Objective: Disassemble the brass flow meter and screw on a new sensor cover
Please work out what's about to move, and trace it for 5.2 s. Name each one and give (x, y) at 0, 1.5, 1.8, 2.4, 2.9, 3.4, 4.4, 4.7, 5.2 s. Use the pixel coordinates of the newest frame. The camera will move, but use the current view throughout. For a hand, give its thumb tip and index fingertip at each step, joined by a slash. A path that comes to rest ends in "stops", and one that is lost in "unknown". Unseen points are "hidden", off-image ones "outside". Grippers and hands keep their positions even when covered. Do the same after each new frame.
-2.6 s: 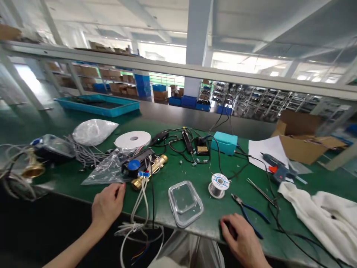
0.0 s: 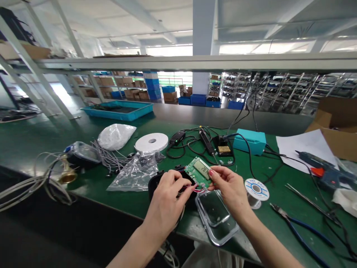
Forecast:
green circuit board with LCD: (200, 173) (192, 173) (188, 177) (187, 176) (188, 178) (189, 178) stops
blue-handled soldering iron: (228, 136) (228, 136) (228, 136) (230, 154) (233, 179) (217, 184) stops
left hand: (192, 185)/(192, 187) (185, 183)/(185, 190) (183, 186)/(182, 192) (180, 186)/(181, 191) (177, 185)/(181, 192) (179, 186)/(182, 192) (180, 187)/(183, 190) (181, 187)/(185, 188) (181, 186)/(185, 186)
right hand: (208, 171)/(209, 170) (202, 175)/(201, 173) (220, 147)/(224, 146) unknown

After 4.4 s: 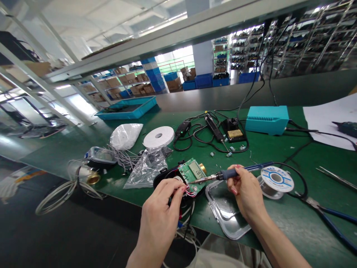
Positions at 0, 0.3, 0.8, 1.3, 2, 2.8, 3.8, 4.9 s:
brass flow meter with black housing: (168, 181) (169, 180) (169, 180) (169, 179) (170, 179) (170, 180) (170, 180) (175, 187)
blue-handled soldering iron: (228, 174) (227, 174) (227, 175) (230, 175) (228, 175) (229, 175) (232, 174) (259, 144)
left hand: (181, 187)/(186, 189) (181, 188)/(187, 188) (181, 188)/(187, 187) (183, 189)/(188, 189) (185, 189)/(189, 190) (184, 191)/(187, 191) (183, 190)/(186, 189) (169, 190)/(171, 189)
right hand: (235, 166)/(229, 172) (234, 167)/(228, 172) (235, 166)/(229, 173) (239, 167)/(232, 173) (235, 167)/(229, 174) (237, 167)/(232, 172) (240, 166)/(233, 171) (270, 139)/(262, 143)

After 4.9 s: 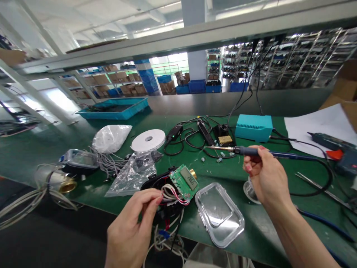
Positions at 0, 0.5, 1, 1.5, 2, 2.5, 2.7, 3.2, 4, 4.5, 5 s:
brass flow meter with black housing: (165, 195) (162, 197) (157, 195) (159, 198) (165, 196) (163, 195) (178, 192) (187, 182) (174, 200) (178, 201) (178, 195)
green circuit board with LCD: (185, 182) (185, 182) (185, 182) (185, 182) (187, 181) (161, 166) (169, 165) (166, 173) (163, 185) (165, 181) (165, 181)
blue-handled soldering iron: (247, 151) (245, 120) (230, 126) stops
clear plastic cover: (219, 214) (219, 214) (219, 214) (219, 214) (229, 200) (232, 202) stops
left hand: (158, 199)/(160, 197) (152, 198)/(150, 196) (149, 207)/(151, 209) (143, 222)/(139, 208) (151, 202)/(149, 195) (145, 197)/(153, 208) (160, 200)/(169, 209) (167, 200)/(177, 208) (171, 221)/(159, 196) (181, 218)/(164, 188) (178, 211)/(163, 184)
right hand: (258, 148)/(250, 151) (236, 115)/(235, 121) (218, 137)/(220, 135) (221, 191)/(220, 181) (239, 192)/(241, 193) (205, 208)/(203, 197) (192, 206)/(191, 192) (194, 186)/(197, 183) (172, 199)/(171, 197) (200, 135)/(203, 130) (198, 135)/(203, 131)

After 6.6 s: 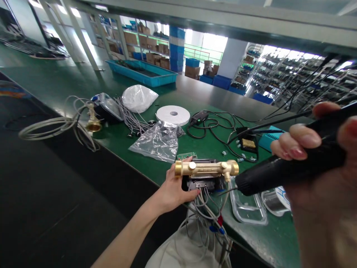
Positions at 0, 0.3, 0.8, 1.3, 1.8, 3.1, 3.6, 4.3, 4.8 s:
brass flow meter with black housing: (204, 173) (199, 172) (199, 173) (198, 172) (195, 172) (200, 171) stops
black electric screwdriver: hidden (282, 150) (275, 149) (274, 146) (285, 141) (323, 155) (312, 154) (291, 156) (291, 155)
left hand: (195, 189)/(191, 160) (194, 188)/(193, 160) (193, 188)/(192, 160) (194, 188)/(193, 160) (193, 184)/(185, 168) (200, 188)/(202, 189) (201, 189)/(202, 190) stops

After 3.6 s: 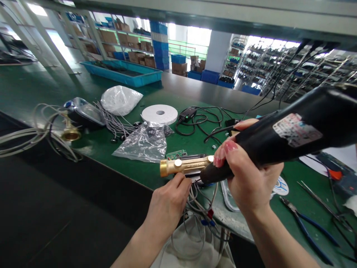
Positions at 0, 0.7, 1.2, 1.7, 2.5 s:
black electric screwdriver: (276, 138) (260, 142) (259, 141) (259, 143) (278, 129)

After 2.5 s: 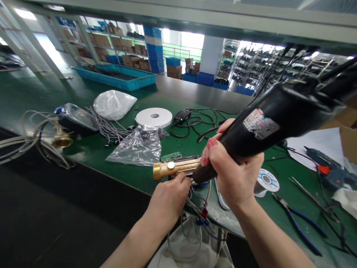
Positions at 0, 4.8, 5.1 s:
brass flow meter with black housing: (180, 170) (187, 171) (187, 173)
black electric screwdriver: (257, 130) (197, 121) (197, 121)
metal tweezers: (310, 197) (316, 185) (272, 190)
left hand: (183, 185)/(188, 185) (183, 198)/(187, 194) (181, 207)/(189, 203)
right hand: (207, 143)/(220, 133) (313, 183)/(322, 193) (276, 202)/(273, 194)

